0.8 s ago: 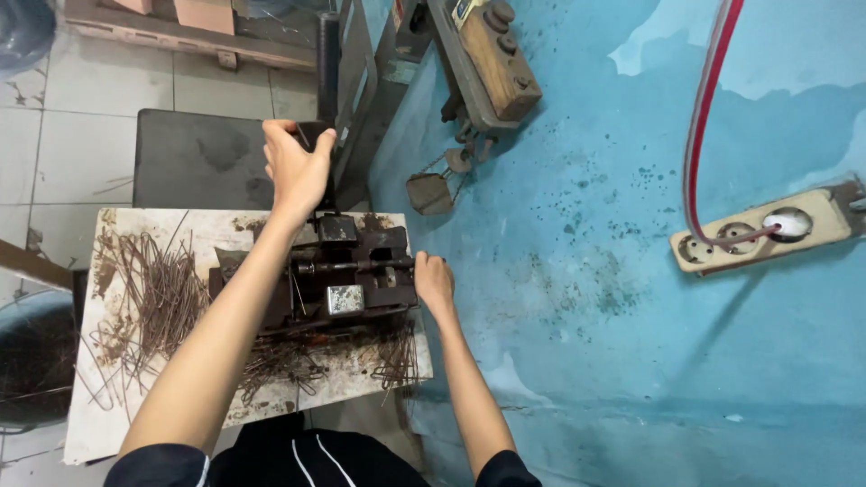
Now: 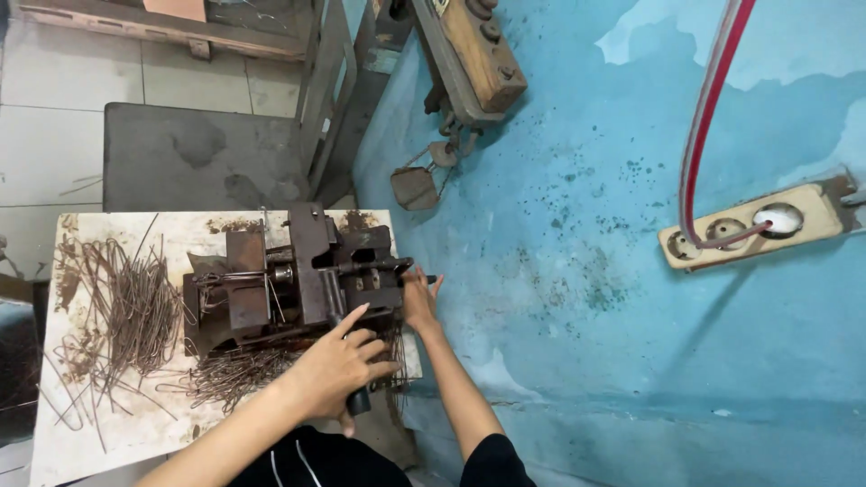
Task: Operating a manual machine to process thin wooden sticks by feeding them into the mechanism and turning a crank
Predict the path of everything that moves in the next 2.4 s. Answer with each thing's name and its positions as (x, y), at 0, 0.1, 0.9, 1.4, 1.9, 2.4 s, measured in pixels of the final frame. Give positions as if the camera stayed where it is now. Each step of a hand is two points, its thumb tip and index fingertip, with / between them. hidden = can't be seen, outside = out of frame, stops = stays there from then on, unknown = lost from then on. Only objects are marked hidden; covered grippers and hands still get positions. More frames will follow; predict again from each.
black metal crank handle: (414, 275) (412, 279) (411, 198) (411, 318) (441, 221) (408, 282)
metal clamp lever with black grip: (336, 311) (337, 308) (339, 297) (337, 300) (335, 298) (334, 293)
left hand: (350, 444)/(401, 364) (377, 451)/(412, 352) (404, 348)/(401, 294) (397, 345)/(393, 297) (395, 341)/(395, 294) (395, 341)/(395, 288)
right hand: (409, 301)/(400, 273) (402, 308)/(402, 282) (424, 190)/(430, 151) (426, 335)/(420, 325) (443, 191)/(480, 195) (397, 304)/(399, 291)

